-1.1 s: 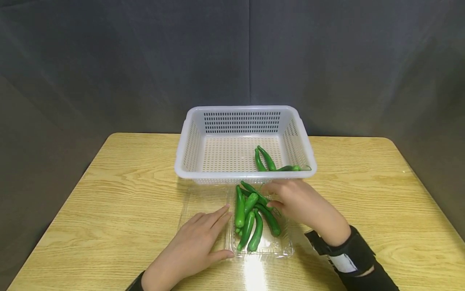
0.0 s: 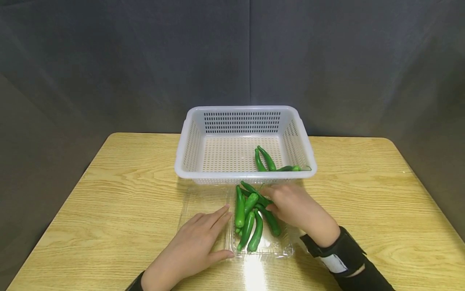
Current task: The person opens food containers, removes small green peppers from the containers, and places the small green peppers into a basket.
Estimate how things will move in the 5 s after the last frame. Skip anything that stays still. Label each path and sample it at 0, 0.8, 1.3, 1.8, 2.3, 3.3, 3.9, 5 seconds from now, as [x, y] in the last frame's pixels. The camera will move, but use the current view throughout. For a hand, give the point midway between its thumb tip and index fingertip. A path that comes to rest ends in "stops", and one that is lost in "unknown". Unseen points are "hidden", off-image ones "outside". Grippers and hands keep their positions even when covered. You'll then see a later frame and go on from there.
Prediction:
pair of small green peppers: [256, 195] [256, 197] [256, 197] [256, 197] [256, 196] [258, 196] [265, 196] [274, 184]
right hand: [264, 200] [262, 202] [262, 203] [263, 203] [262, 201] [267, 196] [275, 192] [281, 179]

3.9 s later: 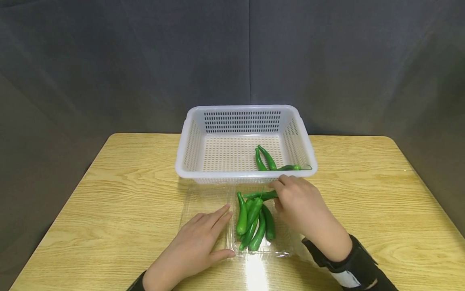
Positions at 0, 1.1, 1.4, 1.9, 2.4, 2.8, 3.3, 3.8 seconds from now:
pair of small green peppers: [266, 196] [275, 183] [270, 177] [269, 168] [271, 164] stops
right hand: [275, 191] [281, 178] [279, 174] [279, 168] [282, 164] stops

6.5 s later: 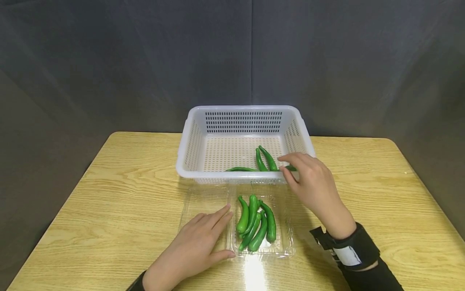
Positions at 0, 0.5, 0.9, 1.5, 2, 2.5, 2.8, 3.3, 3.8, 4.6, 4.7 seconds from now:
small green pepper: [271, 221] [271, 221] [271, 221] [271, 221] [271, 221] [271, 221] [271, 221] [267, 221] [265, 219] [264, 208] [266, 208]
right hand: [279, 164] [270, 176] [267, 180] [259, 195] [265, 202] [265, 210] [266, 216] [265, 221] [265, 221] [270, 208] [272, 207]

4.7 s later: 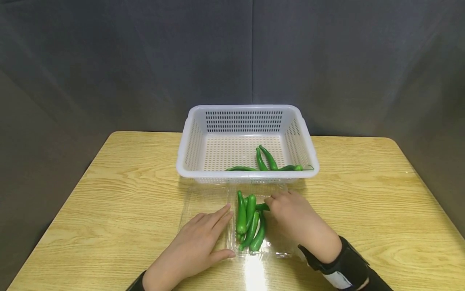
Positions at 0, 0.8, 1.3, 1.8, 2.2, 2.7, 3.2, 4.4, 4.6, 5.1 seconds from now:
small green pepper: [266, 208] [272, 198] [268, 189] [265, 179] [268, 172] [274, 166] [279, 164] [288, 159] stops
right hand: [272, 206] [272, 195] [269, 188] [267, 180] [272, 173] [277, 166] [280, 164] [289, 157] stops

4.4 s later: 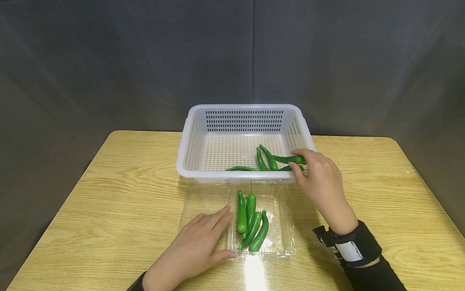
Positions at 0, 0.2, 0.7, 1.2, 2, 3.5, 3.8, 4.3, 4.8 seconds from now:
small green pepper: [288, 159] [290, 159] [292, 161] [293, 161] [279, 158] stops
right hand: [290, 157] [292, 157] [293, 158] [293, 158] [294, 157] [276, 174] [271, 181] [267, 193] [264, 207]

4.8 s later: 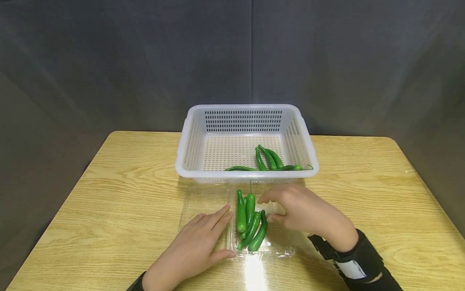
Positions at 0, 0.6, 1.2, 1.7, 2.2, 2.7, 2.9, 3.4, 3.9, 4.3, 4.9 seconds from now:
right hand: [263, 207] [266, 218] [262, 224] [261, 227] [261, 227] [262, 227] [263, 228] [265, 228] [266, 231] [269, 230] [268, 226]

